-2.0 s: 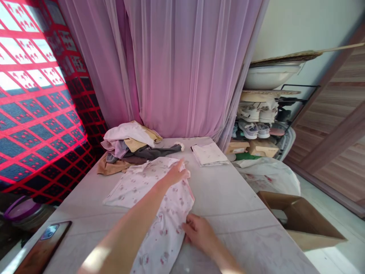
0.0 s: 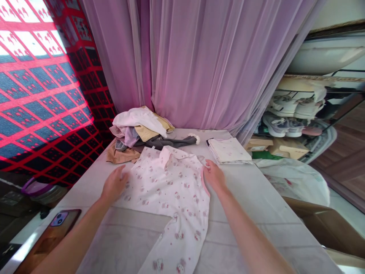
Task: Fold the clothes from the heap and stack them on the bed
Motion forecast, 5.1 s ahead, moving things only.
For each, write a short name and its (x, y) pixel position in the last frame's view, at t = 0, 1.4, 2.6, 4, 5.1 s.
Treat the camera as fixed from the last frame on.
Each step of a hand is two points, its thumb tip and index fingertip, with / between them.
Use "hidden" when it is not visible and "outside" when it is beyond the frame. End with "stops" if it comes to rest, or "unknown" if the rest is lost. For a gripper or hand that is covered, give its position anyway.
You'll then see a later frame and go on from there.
white patterned long-sleeve shirt: (167, 186) (165, 194) (166, 196) (167, 191) (169, 190)
left hand: (128, 173)/(126, 166) (145, 176)/(147, 170) (135, 155)/(133, 158) (146, 213)/(146, 212) (170, 205)/(168, 201)
right hand: (205, 167)/(205, 161) (178, 165)/(176, 157) (203, 162)/(204, 162) (196, 188)/(193, 180) (221, 207)/(214, 201)

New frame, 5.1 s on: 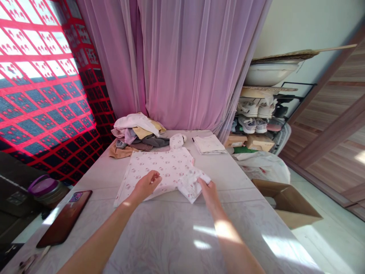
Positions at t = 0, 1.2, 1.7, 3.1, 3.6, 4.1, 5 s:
left hand: (161, 179)/(160, 178) (142, 201)/(142, 203) (142, 201)/(142, 202) (121, 195)/(122, 193) (129, 173)/(127, 176) (128, 178)/(126, 170) (124, 181)/(126, 171)

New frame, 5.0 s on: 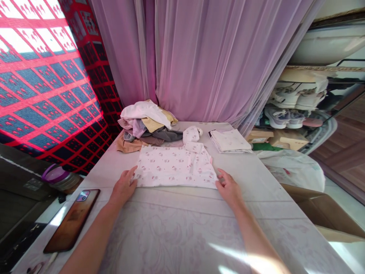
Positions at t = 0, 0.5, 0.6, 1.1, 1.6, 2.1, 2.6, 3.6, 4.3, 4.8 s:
left hand: (134, 179)/(135, 167) (165, 187)/(167, 177) (166, 188)/(168, 178) (160, 189)/(161, 179) (169, 194)/(175, 186) (169, 196)/(173, 187) (169, 195)/(176, 186) (176, 175)/(175, 174) (176, 194)/(179, 185) (171, 195)/(173, 183)
right hand: (219, 181)/(217, 170) (177, 194)/(175, 181) (177, 199)/(175, 184) (195, 197)/(193, 184) (177, 195)/(175, 187) (182, 189)/(181, 188) (212, 176)/(215, 179) (210, 176)/(213, 184) (186, 197)/(183, 186) (181, 197)/(179, 186)

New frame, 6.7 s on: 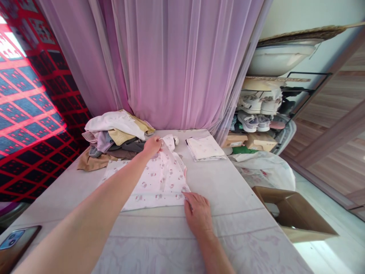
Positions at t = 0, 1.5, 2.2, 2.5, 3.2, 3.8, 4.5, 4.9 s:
white patterned long-sleeve shirt: (155, 180) (144, 184) (145, 183) (143, 182) (141, 183) (144, 182) (143, 184) (142, 182)
left hand: (162, 142)/(163, 143) (99, 208)/(103, 204) (96, 209)/(106, 205) (123, 202)/(130, 192) (124, 200)/(129, 194) (156, 177)/(156, 178) stops
right hand: (188, 200)/(182, 195) (188, 201)/(181, 195) (194, 198)/(188, 194) (148, 201)/(144, 191) (173, 190)/(171, 184) (188, 193)/(186, 193) (189, 199)/(181, 191) (193, 195)/(186, 192)

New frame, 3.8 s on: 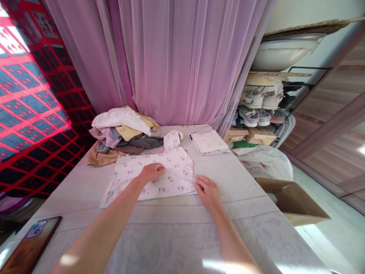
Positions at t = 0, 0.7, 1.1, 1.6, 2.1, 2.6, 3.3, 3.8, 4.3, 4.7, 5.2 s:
left hand: (164, 170)/(164, 172) (165, 172)/(166, 172) (165, 170)/(166, 171) (175, 188)/(177, 179) (175, 190)/(174, 176) (140, 193)/(142, 179) (125, 189)/(126, 184) (126, 185)/(125, 183) (125, 184)/(128, 179) (139, 195)/(142, 183) (139, 195)/(138, 182)
right hand: (196, 184)/(193, 185) (197, 189)/(189, 183) (200, 186)/(194, 184) (184, 190)/(179, 180) (181, 193)/(179, 183) (181, 194)/(179, 183) (184, 193)/(181, 184) (184, 192)/(181, 184) (184, 193)/(181, 184) (165, 186)/(164, 175) (170, 191)/(171, 178)

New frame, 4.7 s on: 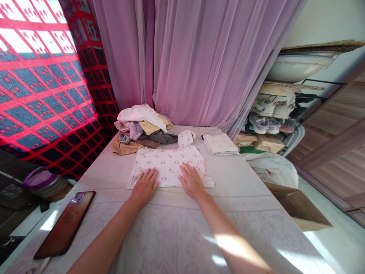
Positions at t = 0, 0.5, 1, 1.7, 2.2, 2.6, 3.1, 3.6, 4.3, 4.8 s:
left hand: (157, 182)/(159, 173) (157, 182)/(156, 172) (148, 182)/(148, 175) (144, 174)/(146, 169) (148, 185)/(152, 184) (145, 175)/(145, 175) (142, 172)/(145, 166) (155, 180)/(153, 170) (134, 188)/(138, 190) (130, 188)/(137, 187)
right hand: (181, 177)/(179, 167) (185, 181)/(185, 171) (186, 182)/(185, 172) (186, 182)/(185, 172) (186, 182)/(185, 172) (186, 182)/(185, 172) (185, 182)/(185, 172) (186, 182)/(185, 172) (209, 186)/(203, 185) (209, 181)/(207, 183)

